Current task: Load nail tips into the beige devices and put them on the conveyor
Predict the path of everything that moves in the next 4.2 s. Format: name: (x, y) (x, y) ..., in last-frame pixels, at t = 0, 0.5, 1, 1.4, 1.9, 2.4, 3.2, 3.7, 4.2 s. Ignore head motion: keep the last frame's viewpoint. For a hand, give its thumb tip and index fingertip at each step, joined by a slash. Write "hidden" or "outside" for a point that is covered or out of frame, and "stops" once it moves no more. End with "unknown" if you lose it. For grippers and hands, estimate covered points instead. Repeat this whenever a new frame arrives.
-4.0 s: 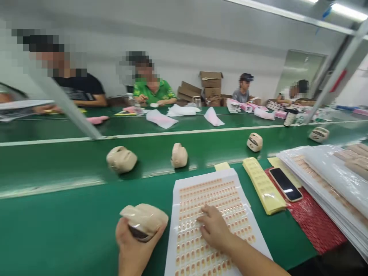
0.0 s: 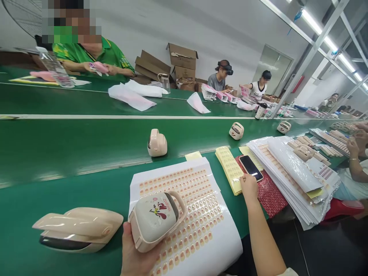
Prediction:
beige device with handle: (155, 219) (151, 218) (170, 212) (170, 213) (170, 212) (163, 215) (155, 241) (156, 253) hidden
left hand: (133, 221)/(136, 208) (122, 227)/(143, 204) (156, 211)/(157, 202) (158, 209)/(155, 199) (157, 209)/(155, 200) (137, 213)/(152, 202) (121, 244)/(141, 222) (120, 261)/(141, 234) unknown
right hand: (242, 178)/(240, 181) (242, 176)/(241, 178) (178, 207)/(183, 206) (176, 209)/(180, 209) (179, 205)/(180, 207) (219, 182)/(218, 184) (213, 243)/(208, 225) (215, 251)/(210, 240) (214, 254)/(205, 241)

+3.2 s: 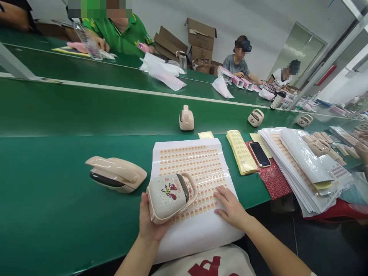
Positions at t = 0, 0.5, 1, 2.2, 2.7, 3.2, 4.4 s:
beige device with handle: (170, 197) (170, 206) hidden (186, 200) (187, 198) (190, 198) (191, 206)
left hand: (145, 192)/(160, 181) (144, 204)/(159, 189) unknown
right hand: (217, 210)/(214, 195) (218, 216)/(214, 207) (216, 218)/(211, 207) (204, 197)/(202, 203) (204, 199)/(200, 202) (196, 199)/(208, 176) (222, 191)/(221, 197)

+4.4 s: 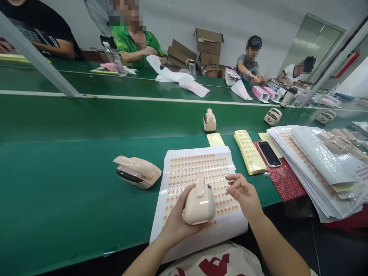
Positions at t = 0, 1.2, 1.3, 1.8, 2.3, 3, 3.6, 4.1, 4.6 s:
beige device with handle: (200, 203) (204, 209) (204, 209) (205, 211) (208, 214) (214, 169) (173, 121) (168, 120) (164, 120)
left hand: (206, 221)/(193, 185) (207, 225)/(202, 193) (207, 225)/(201, 193) (208, 223)/(203, 194) (210, 230)/(205, 199) (147, 189)/(134, 182) (118, 173)/(115, 165) (119, 176)/(117, 169) (118, 175)/(115, 172)
right hand: (228, 189)/(228, 195) (209, 207)/(206, 198) (210, 211)/(205, 196) (202, 208)/(202, 176) (214, 183)/(206, 178) (220, 169)/(228, 173) (159, 114)/(160, 116) unknown

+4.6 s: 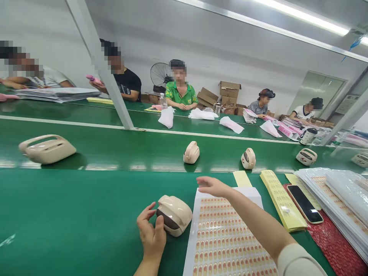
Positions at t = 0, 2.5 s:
left hand: (160, 216)/(155, 211) (180, 159)/(160, 154)
right hand: (197, 191)/(194, 180) (202, 244)/(194, 241)

